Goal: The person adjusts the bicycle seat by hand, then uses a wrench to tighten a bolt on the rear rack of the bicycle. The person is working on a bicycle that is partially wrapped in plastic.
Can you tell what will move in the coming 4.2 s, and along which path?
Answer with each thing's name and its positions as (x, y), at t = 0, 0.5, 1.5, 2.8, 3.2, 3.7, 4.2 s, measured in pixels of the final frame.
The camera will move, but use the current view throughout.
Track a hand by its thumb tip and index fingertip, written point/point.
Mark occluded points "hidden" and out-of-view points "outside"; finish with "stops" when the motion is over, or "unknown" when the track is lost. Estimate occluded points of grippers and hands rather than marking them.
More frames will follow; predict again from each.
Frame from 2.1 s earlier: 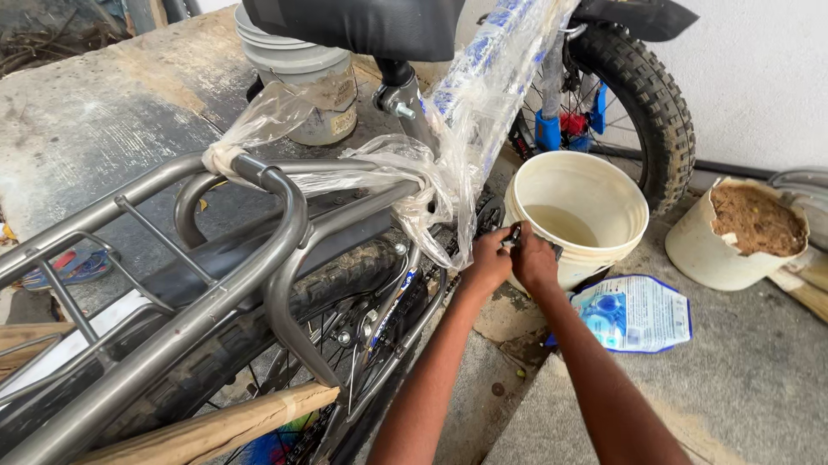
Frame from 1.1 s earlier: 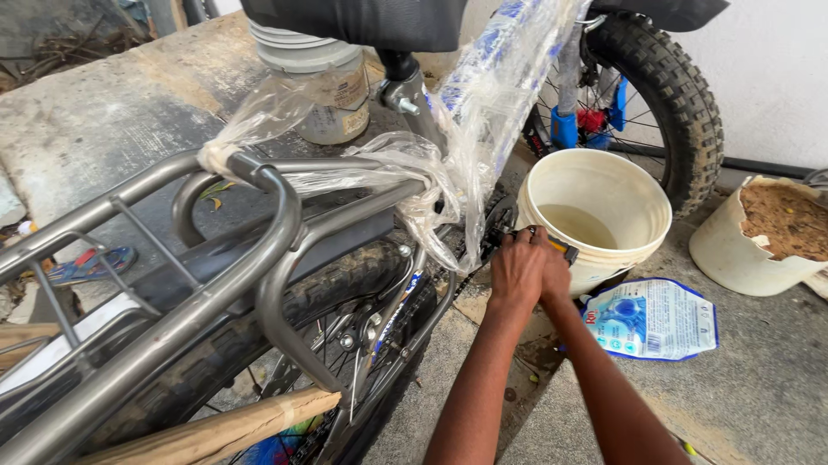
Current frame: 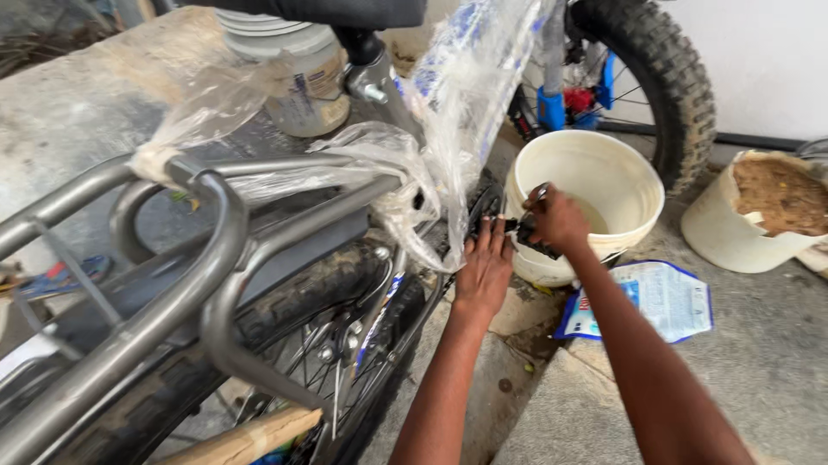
small silver wrench: (534, 203) (506, 228) (519, 212) (512, 201) (512, 203) (515, 208) (504, 228)
left hand: (497, 265)/(505, 233) (488, 269)/(487, 252) (496, 270)/(490, 260) (491, 260)/(488, 233) (490, 261)/(485, 237) (496, 261)/(484, 250) (503, 293)/(488, 277)
right hand: (531, 208)/(534, 203) (501, 237)/(509, 220) (528, 193)/(533, 183) (509, 189)/(516, 175) (510, 187)/(520, 173) (516, 192)/(529, 181) (512, 228)/(514, 216)

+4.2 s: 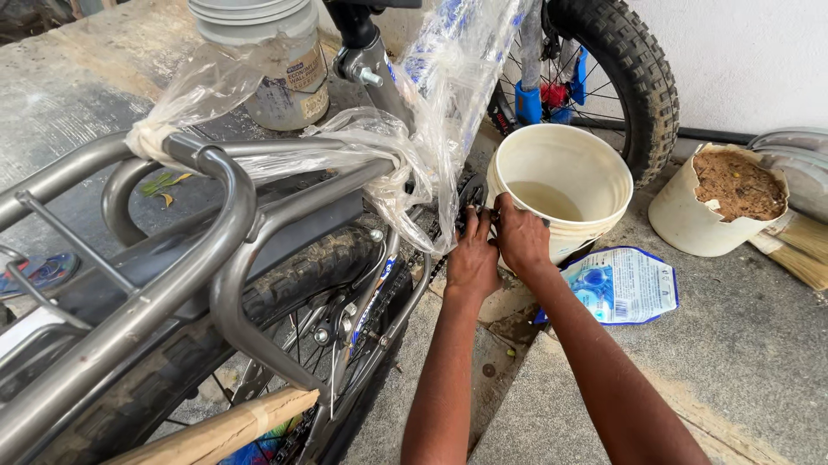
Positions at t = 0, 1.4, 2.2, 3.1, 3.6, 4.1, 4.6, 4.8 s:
small silver wrench: (494, 217) hidden (554, 167) hidden hidden (505, 193) (502, 194) (499, 198)
left hand: (492, 280)/(477, 265) (491, 265)/(487, 221) (476, 248)/(476, 236) (483, 249)/(479, 240) (482, 249)/(476, 249) (484, 236)/(476, 227) stops
right hand: (501, 217)/(503, 205) (503, 214)/(500, 202) (569, 155)/(576, 144) (495, 197)/(493, 191) (498, 190)/(496, 185) (507, 185)/(513, 178) (503, 182)/(505, 176) (498, 180)/(502, 175)

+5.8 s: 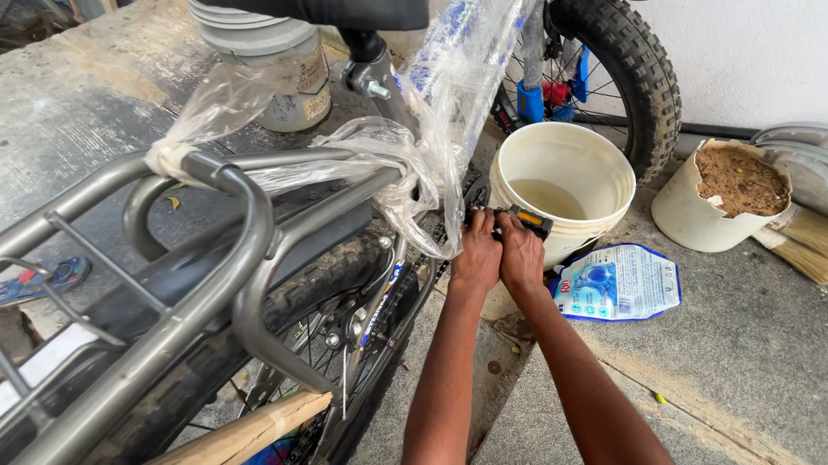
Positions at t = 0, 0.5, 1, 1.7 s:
small silver wrench: (503, 223) (504, 235) (503, 224) (512, 197)
left hand: (487, 259)/(478, 252) (490, 260)/(487, 240) stops
right hand: (502, 232)/(499, 222) (502, 236)/(499, 221) (502, 234)/(496, 223) (515, 184)/(515, 178)

